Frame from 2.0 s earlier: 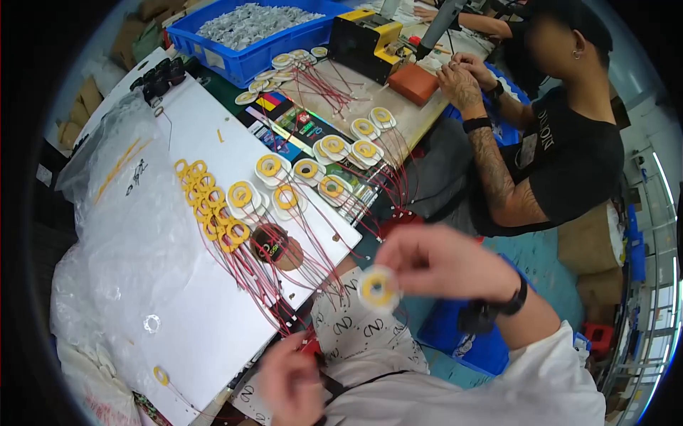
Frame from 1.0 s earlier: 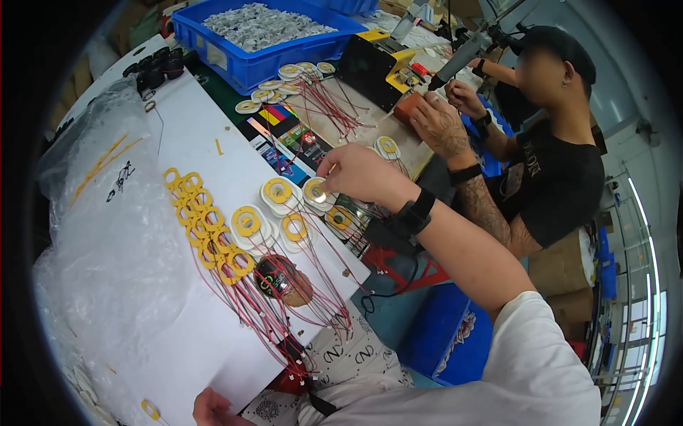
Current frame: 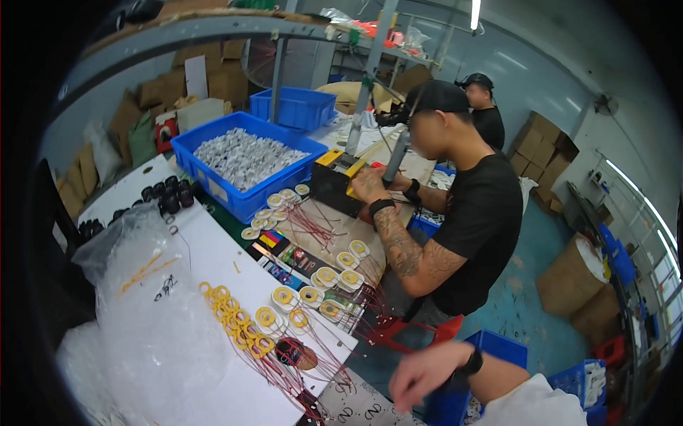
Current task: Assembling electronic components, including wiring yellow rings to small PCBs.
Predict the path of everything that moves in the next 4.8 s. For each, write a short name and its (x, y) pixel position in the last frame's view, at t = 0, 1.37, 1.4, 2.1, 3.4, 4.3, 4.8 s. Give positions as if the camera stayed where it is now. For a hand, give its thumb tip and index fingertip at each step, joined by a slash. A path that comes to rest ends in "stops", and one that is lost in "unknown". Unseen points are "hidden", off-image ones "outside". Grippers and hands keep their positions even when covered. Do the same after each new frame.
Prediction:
yellow ring PCB with wires: hidden hidden hidden (405, 378) (405, 378) (401, 393) (399, 403)
right hand: (407, 409)/(408, 409) outside outside (390, 425)/(392, 423) (406, 410)/(406, 407) (395, 389)/(393, 389) (413, 397)/(412, 399)

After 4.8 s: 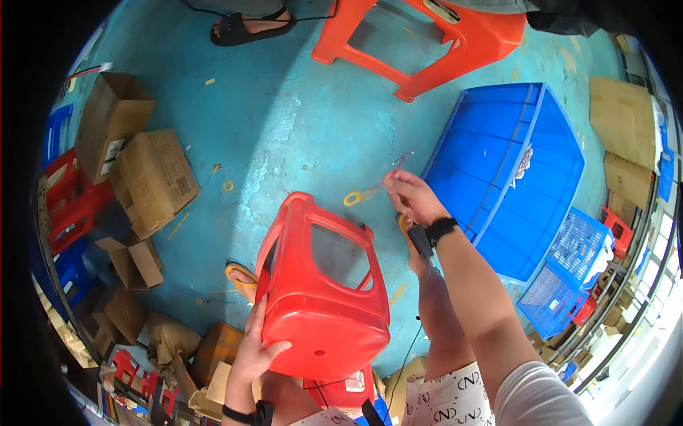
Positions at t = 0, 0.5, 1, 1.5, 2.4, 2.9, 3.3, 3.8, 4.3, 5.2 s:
red plastic stool: (320, 293) (354, 319) (346, 316) (341, 309) (310, 290) (292, 277) (304, 268) (253, 272) (256, 281) (256, 281)
yellow ring PCB with wires: (368, 193) (452, 333) (477, 375) outside outside outside outside (181, 410) outside (194, 424)
yellow ring PCB with wires: (353, 198) (426, 342) (462, 377) outside outside outside outside (183, 405) outside outside
left hand: (294, 346)/(265, 297) (334, 360)/(311, 308) (343, 352)/(314, 303) (321, 346)/(294, 297) (266, 342)/(255, 324) (305, 316)/(311, 301) (329, 318)/(319, 283) (272, 319)/(270, 284) (219, 392)/(219, 373) (185, 392)/(199, 398)
right hand: (390, 180)/(388, 182) (480, 291)/(477, 289) (507, 341)/(506, 342) outside (377, 390)/(368, 383) (345, 411)/(336, 404) (336, 387)/(335, 385) (211, 355)/(211, 352) (239, 418)/(243, 411) (195, 334)/(204, 334)

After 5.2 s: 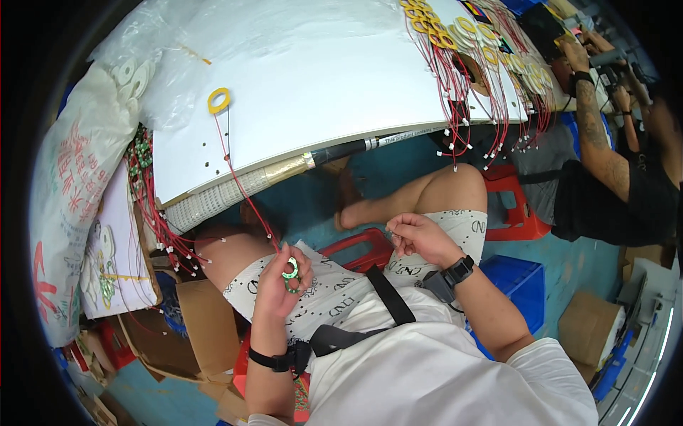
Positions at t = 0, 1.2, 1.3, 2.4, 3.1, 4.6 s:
left hand: (283, 246)/(299, 261) (297, 237)/(308, 251) (296, 238)/(308, 251) (285, 228)/(294, 238) (292, 247)/(298, 262) (296, 247)/(299, 262)
right hand: (394, 226)/(391, 232) (407, 236)/(409, 244) (406, 236)/(409, 245) (521, 271)/(513, 264) (417, 256)/(412, 257) (400, 300)/(397, 301)

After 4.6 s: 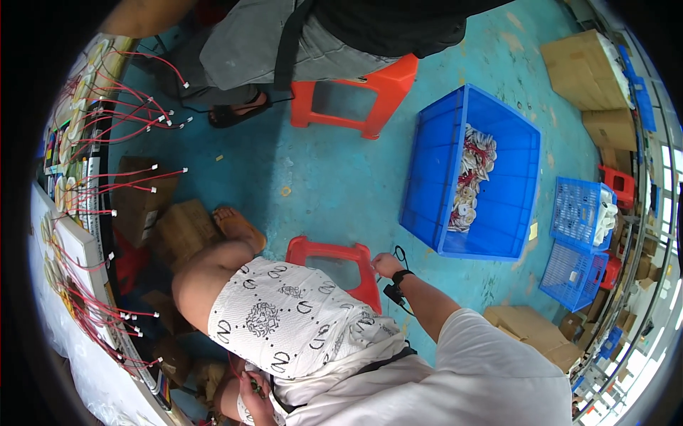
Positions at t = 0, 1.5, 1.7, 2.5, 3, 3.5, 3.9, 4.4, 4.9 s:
yellow ring PCB with wires: hidden hidden hidden hidden hidden (248, 390) (239, 404) (243, 394) (204, 405)
yellow ring PCB with wires: hidden hidden hidden hidden hidden (257, 401) (255, 408) (258, 400) (187, 397)
left hand: (241, 373)/(252, 377) (317, 151)/(327, 145) (337, 157)/(336, 154) (248, 342)/(260, 348) (250, 338)/(268, 340) (228, 383)/(243, 382) (220, 390)/(226, 384) (219, 379)/(231, 369) (206, 417)/(210, 414)
right hand: (373, 263)/(374, 264) (360, 161)/(369, 163) (363, 172)/(373, 175) (393, 198)/(382, 194) (157, 411)/(156, 401) (127, 395)/(114, 388) (241, 414)/(230, 419) (242, 399)/(233, 405) (200, 406)/(203, 403)

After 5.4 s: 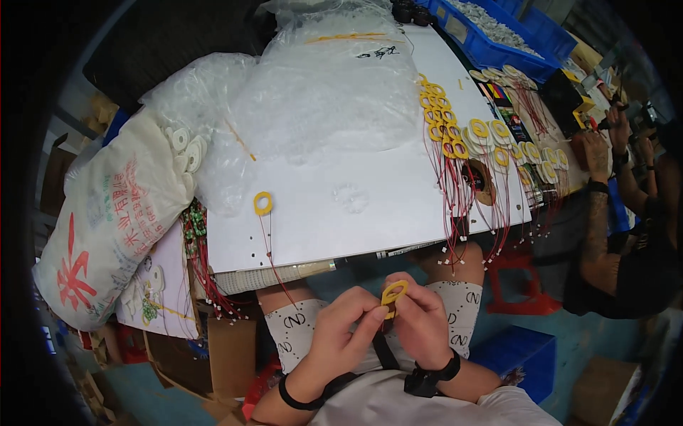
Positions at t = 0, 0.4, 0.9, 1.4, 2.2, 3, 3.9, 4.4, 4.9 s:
yellow ring PCB with wires: (388, 309) (328, 259) (308, 206) stops
yellow ring PCB with wires: (395, 292) (440, 295) (447, 348) (439, 343) (411, 342) (363, 332) (368, 327) stops
clear plastic ring: (355, 200) (355, 200) (355, 200) (355, 200) hidden (361, 335) (368, 330) stops
left hand: (380, 309)/(379, 314) (320, 263)/(320, 272) (303, 205)/(291, 218) (299, 202)/(283, 214) (346, 211)/(350, 191) (358, 325)/(363, 309) (367, 346)/(365, 312) stops
right hand: (398, 303)/(385, 290) (439, 303)/(429, 291) (448, 343)/(433, 343) (439, 340)/(427, 338) (413, 340)/(403, 336) (380, 343)/(374, 326) (385, 331)/(379, 319) stops

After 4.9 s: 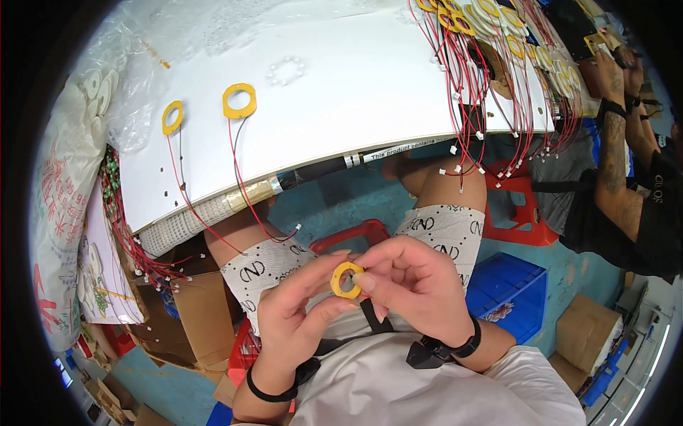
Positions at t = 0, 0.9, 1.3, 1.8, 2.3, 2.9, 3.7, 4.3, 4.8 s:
yellow ring PCB with wires: (239, 101) (239, 101) (239, 101) (239, 101) (239, 101) (239, 101) (239, 101) (217, 165) (298, 258)
yellow ring PCB with wires: (347, 280) (331, 274) (338, 275) (338, 275) (352, 241) (348, 79) (341, 70) stops
clear plastic ring: (285, 71) (285, 71) (285, 71) (285, 71) (285, 71) (215, 119) (139, 202) (250, 271) (299, 255)
left hand: (352, 303)/(337, 253) (314, 273)/(331, 246) (325, 274)/(336, 248) (327, 279)/(336, 260) (340, 253)/(350, 220) (272, 58)/(264, 42) (139, 203)/(145, 185) (225, 266)/(250, 243) (253, 254)/(304, 233)
right hand: (365, 281)/(360, 265) (355, 279)/(358, 264) (355, 278)/(351, 272) (348, 283)/(347, 272) (362, 253)/(363, 238) (370, 77)/(383, 82) (289, 106)/(321, 97) (262, 195)/(276, 186) (355, 276)/(344, 260)

